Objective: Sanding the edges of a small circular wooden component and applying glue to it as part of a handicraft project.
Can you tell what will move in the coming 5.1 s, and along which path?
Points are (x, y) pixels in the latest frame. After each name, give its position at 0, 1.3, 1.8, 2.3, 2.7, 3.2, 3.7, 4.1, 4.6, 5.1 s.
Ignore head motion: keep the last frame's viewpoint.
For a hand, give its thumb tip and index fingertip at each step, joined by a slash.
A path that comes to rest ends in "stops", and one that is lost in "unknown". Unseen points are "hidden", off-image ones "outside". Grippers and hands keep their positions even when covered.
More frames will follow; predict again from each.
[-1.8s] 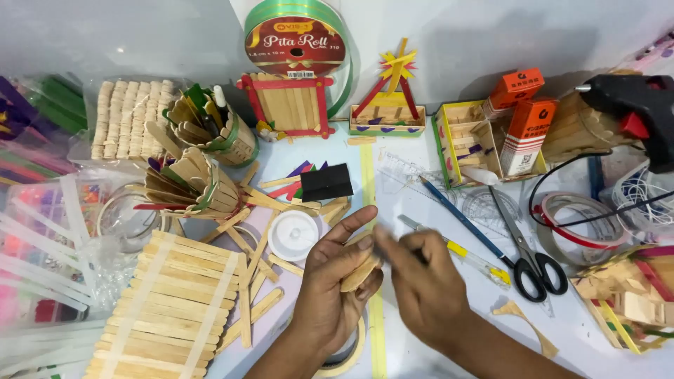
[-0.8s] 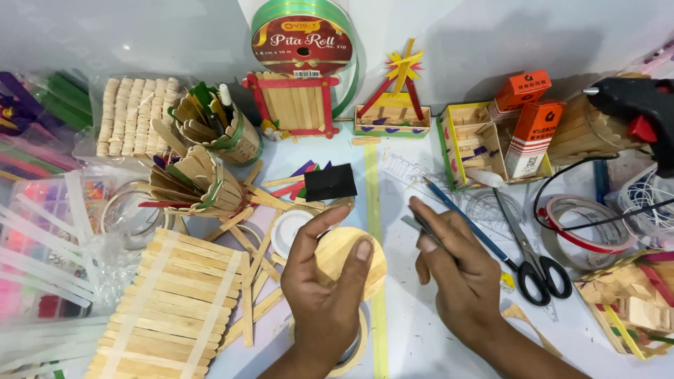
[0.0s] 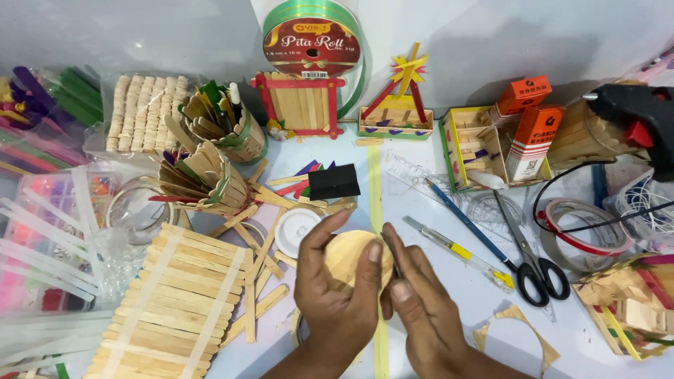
round wooden disc: (357, 263) (367, 265) (367, 264) (365, 260) (360, 258) (376, 261) (378, 268) (360, 257) (368, 248) (371, 246)
folded dark gray sandpaper: (393, 258) (401, 255) (398, 250) (399, 253) (394, 258) (395, 238) (420, 224) (395, 256) (402, 238) (408, 244)
left hand: (372, 247)/(343, 217) (389, 253)/(361, 210) (390, 255)/(360, 207) (386, 248)/(359, 206) (378, 243)/(346, 201) (397, 257)/(375, 204) (398, 259)/(370, 202) (377, 245)/(341, 196) (391, 248)/(347, 187) (378, 240)/(377, 237)
right hand: (401, 283)/(392, 227) (407, 284)/(402, 228) (407, 276)/(393, 223) (405, 282)/(400, 228) (400, 286)/(396, 232) (413, 260)/(388, 217) (439, 231)/(402, 203) (396, 283)/(393, 227) (411, 261)/(398, 213) (410, 273)/(412, 217)

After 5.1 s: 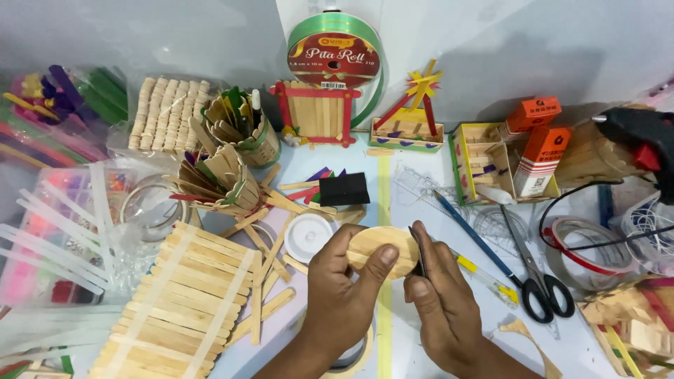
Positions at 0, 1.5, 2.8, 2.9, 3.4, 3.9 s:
round wooden disc: (382, 253) (387, 259) (378, 265) (377, 265) (382, 269) (387, 272)
left hand: (390, 247)/(389, 244) (400, 251)/(397, 252) (397, 250)/(397, 239) (397, 249)/(397, 240) (402, 255)/(401, 249) (405, 257)/(405, 252)
right hand: (419, 281)/(422, 227) (422, 265)/(415, 218) (415, 268)/(407, 232) (417, 274)/(408, 241) (419, 267)/(410, 245) (419, 261)/(413, 237)

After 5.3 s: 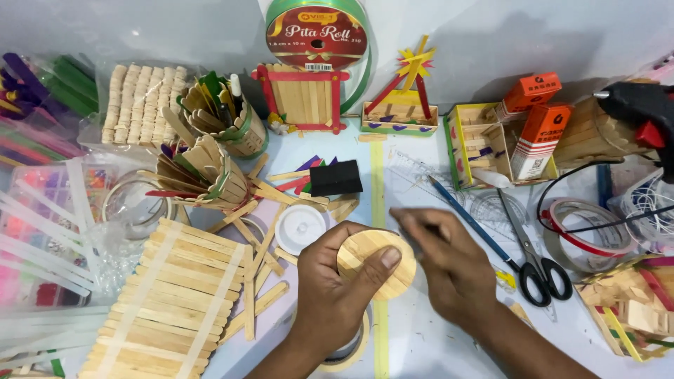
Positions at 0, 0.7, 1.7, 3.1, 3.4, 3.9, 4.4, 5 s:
round wooden disc: (376, 264) (375, 261) (374, 260) (364, 250) (379, 262) (370, 262) (381, 267) (372, 253)
folded dark gray sandpaper: (412, 240) (406, 242) (404, 241) (414, 238) (404, 236) (399, 245) (399, 242) (409, 259)
left hand: (393, 251)/(388, 254) (396, 252)/(392, 250) (394, 246)/(392, 251) (379, 234)/(376, 240) (402, 250)/(398, 249) (397, 250)/(387, 264) (399, 248)/(398, 256) (378, 243)/(379, 247)
right hand: (419, 242)/(405, 221) (415, 270)/(408, 222) (408, 269)/(403, 218) (417, 267)/(417, 211) (410, 266)/(403, 216) (407, 274)/(397, 223) (408, 268)/(397, 221) (409, 285)/(415, 235)

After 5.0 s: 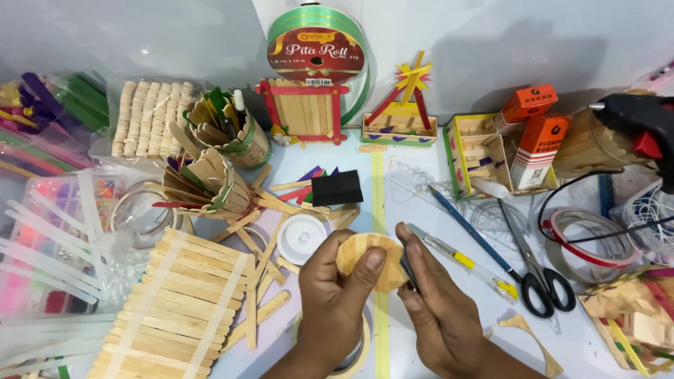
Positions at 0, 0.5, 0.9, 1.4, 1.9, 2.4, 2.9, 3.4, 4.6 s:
round wooden disc: (372, 262) (375, 265) (387, 275) (379, 260) (376, 262) (376, 252) (383, 261) (387, 275) (393, 273)
folded dark gray sandpaper: (409, 268) (407, 264) (398, 250) (399, 247) (402, 246) (406, 238) hidden hidden (399, 248)
left hand: (378, 252)/(379, 256) (381, 252)/(376, 264) (402, 262)/(390, 274) (388, 246)/(392, 249) (400, 255)/(374, 275) (388, 248)/(396, 234) (396, 254)/(395, 246) (389, 256)/(395, 260) (402, 260)/(398, 265)
right hand: (409, 294)/(414, 244) (416, 290)/(407, 246) (413, 277)/(396, 233) (415, 272)/(396, 233) (413, 266)/(392, 226) (410, 260)/(401, 218) (423, 261)/(397, 237) (416, 277)/(394, 260) (421, 259)/(402, 242)

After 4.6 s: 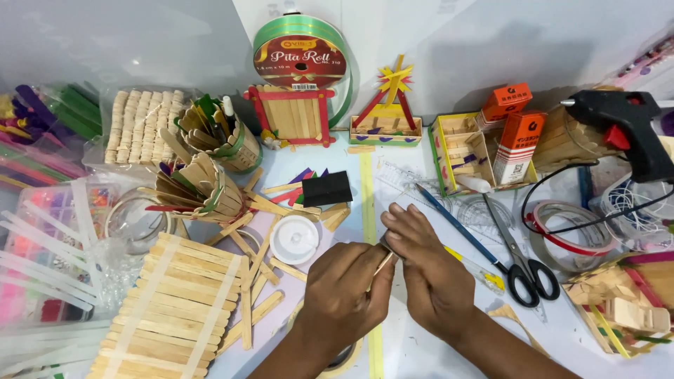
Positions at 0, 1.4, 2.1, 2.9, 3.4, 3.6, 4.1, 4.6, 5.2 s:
round wooden disc: (380, 268) (378, 284) (390, 269) (381, 259) (384, 267) (385, 269) (385, 264) (393, 264) (394, 268)
folded dark gray sandpaper: (386, 245) (385, 265) (398, 235) (396, 239) (396, 240) (398, 241) (395, 224) (388, 219) (388, 219)
left hand: (388, 255)/(386, 261) (386, 263)/(387, 263) (390, 263)/(396, 254) (405, 260)/(384, 246) (394, 256)/(394, 246) (390, 255)/(391, 247) (388, 256)/(393, 244) (366, 259)/(393, 259) (378, 263)/(396, 266)
right hand: (409, 256)/(389, 239) (409, 286)/(384, 263) (416, 252)/(404, 238) (413, 251)/(402, 229) (417, 257)/(401, 238) (419, 257)/(403, 241) (415, 239)/(405, 214) (412, 275)/(413, 263) (415, 278)/(411, 268)

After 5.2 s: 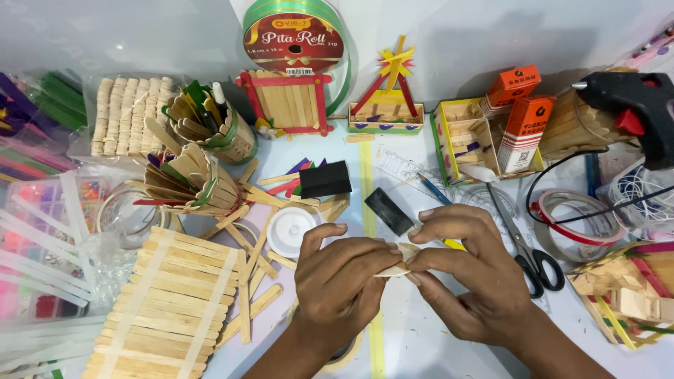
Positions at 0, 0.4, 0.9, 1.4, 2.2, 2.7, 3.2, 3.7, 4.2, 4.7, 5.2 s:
round wooden disc: (394, 262) (394, 269) (392, 272) (394, 262) (320, 206) (348, 217) (388, 248) (387, 249) (383, 246) (389, 249) (398, 252)
small white glue bottle: (478, 172) (478, 172) (478, 172) (478, 172) (478, 172) (478, 172) (481, 174) (485, 172) (487, 214) (451, 229) (458, 237)
left hand: (377, 257)/(396, 260) (393, 257)/(399, 265) (391, 256)/(402, 265) (383, 253)/(398, 264) (320, 206)/(308, 197) (352, 223)/(340, 215) (361, 249)/(375, 270) (363, 248)/(364, 264) (378, 243)/(378, 239) (374, 246)/(379, 252) (365, 253)/(393, 261)
right hand: (415, 272)/(411, 262) (409, 276)/(408, 268) (409, 279)/(409, 274) (407, 277)/(415, 262) (464, 198)/(459, 190) (496, 216)/(520, 166) (486, 187)/(485, 168) (484, 179)/(485, 160) (478, 218)/(485, 200) (443, 242)/(442, 216) (461, 252)/(456, 223)

